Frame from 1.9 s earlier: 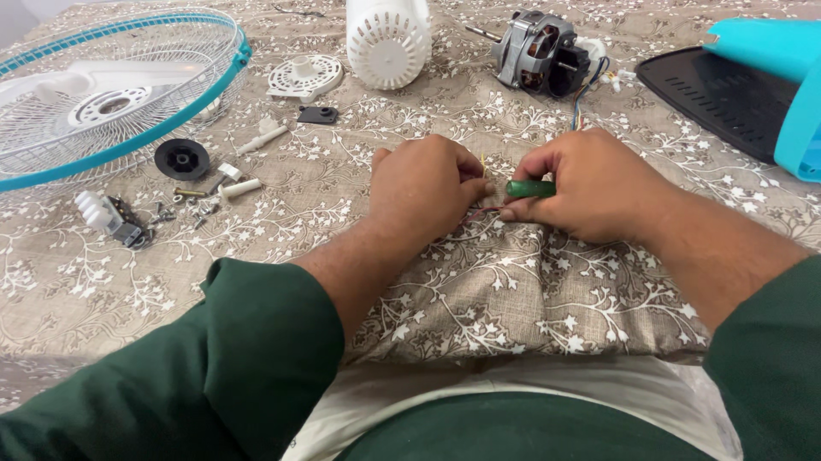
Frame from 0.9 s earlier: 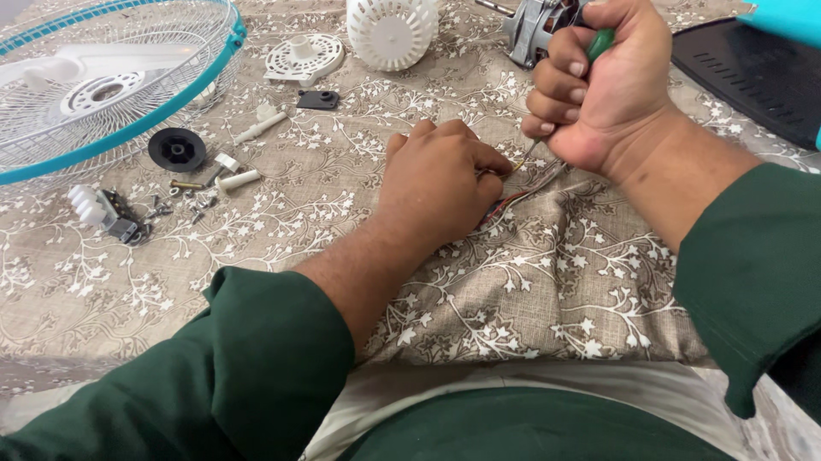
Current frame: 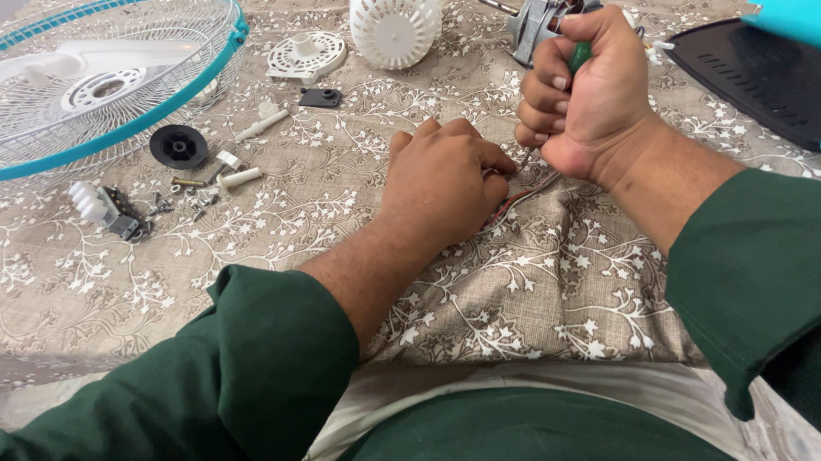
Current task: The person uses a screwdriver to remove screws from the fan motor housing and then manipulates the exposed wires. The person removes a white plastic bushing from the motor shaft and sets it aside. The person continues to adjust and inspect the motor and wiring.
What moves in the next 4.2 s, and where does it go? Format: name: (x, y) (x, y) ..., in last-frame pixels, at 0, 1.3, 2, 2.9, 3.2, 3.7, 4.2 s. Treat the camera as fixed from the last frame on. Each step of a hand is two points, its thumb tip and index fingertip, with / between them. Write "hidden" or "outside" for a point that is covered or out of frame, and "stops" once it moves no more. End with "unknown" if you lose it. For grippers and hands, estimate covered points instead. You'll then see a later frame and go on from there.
green-handled screwdriver: (558, 100) (527, 92) (563, 134) (590, 126) (590, 125) (593, 126) (573, 114)
right hand: (570, 18)/(576, 84) (521, 28)/(537, 83) (593, 75)/(582, 131) (638, 59)/(618, 116) (639, 60)/(616, 119) (640, 62)/(619, 119) (601, 45)/(588, 105)

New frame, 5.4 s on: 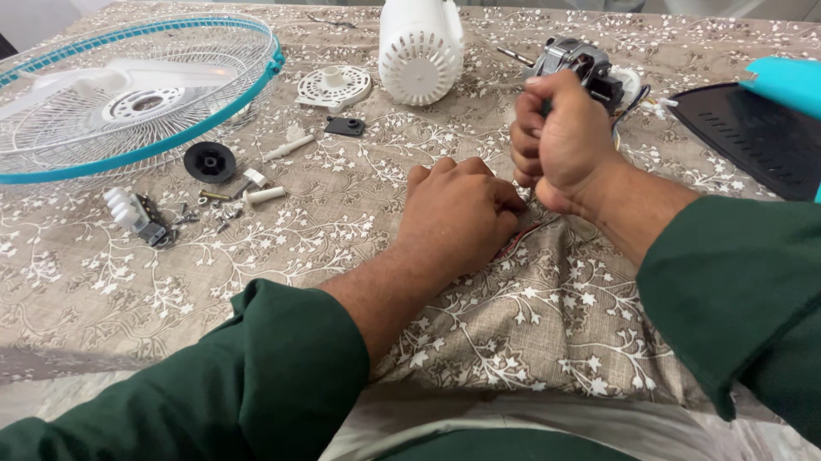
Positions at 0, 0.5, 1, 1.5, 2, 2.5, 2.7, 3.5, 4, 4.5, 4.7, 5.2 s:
green-handled screwdriver: (541, 138) (528, 140) (575, 157) (605, 128) (566, 187) (573, 187) (566, 195) (558, 172) (591, 111) (581, 151) (580, 153) (575, 155)
left hand: (513, 225)/(515, 214) (520, 227)/(515, 213) (516, 224)/(513, 213) (509, 213)/(509, 208) (510, 196)/(500, 203) (511, 191)/(503, 204) (510, 199)/(501, 204) (504, 217)/(512, 208) (476, 223)/(516, 212) stops
right hand: (540, 80)/(552, 131) (525, 84)/(538, 130) (600, 99)/(586, 148) (552, 139)/(564, 149) (537, 200)/(533, 182) (536, 193)/(542, 184) (536, 204)/(539, 194) (530, 206)/(547, 199) (549, 113)/(566, 142) (597, 88)/(602, 144) (600, 90)/(602, 148) (591, 92)/(596, 151)

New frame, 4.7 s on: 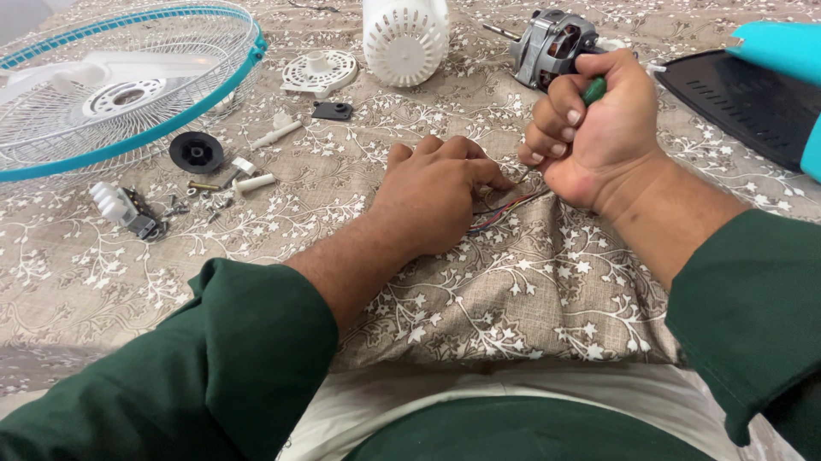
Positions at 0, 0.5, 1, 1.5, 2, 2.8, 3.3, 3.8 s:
green-handled screwdriver: (568, 123) (563, 125) (560, 123) (524, 112) (561, 136) (558, 123) (524, 169) (645, 113)
bundle of coloured motor wires: (530, 199) (528, 197) (526, 197) (520, 199) (523, 201) (523, 198) (509, 202) (537, 192)
left hand: (471, 201)/(506, 188) (467, 198)/(506, 188) (464, 196)/(503, 188) (461, 200)/(500, 186) (466, 197)/(503, 189) (470, 195)/(503, 187) (466, 196)/(496, 184) (496, 186)/(492, 181)
right hand: (586, 57)/(590, 116) (578, 59)/(584, 120) (573, 60)/(579, 117) (520, 50)/(534, 108) (577, 77)/(569, 135) (573, 67)/(571, 122) (518, 148)/(515, 178) (617, 80)/(612, 124)

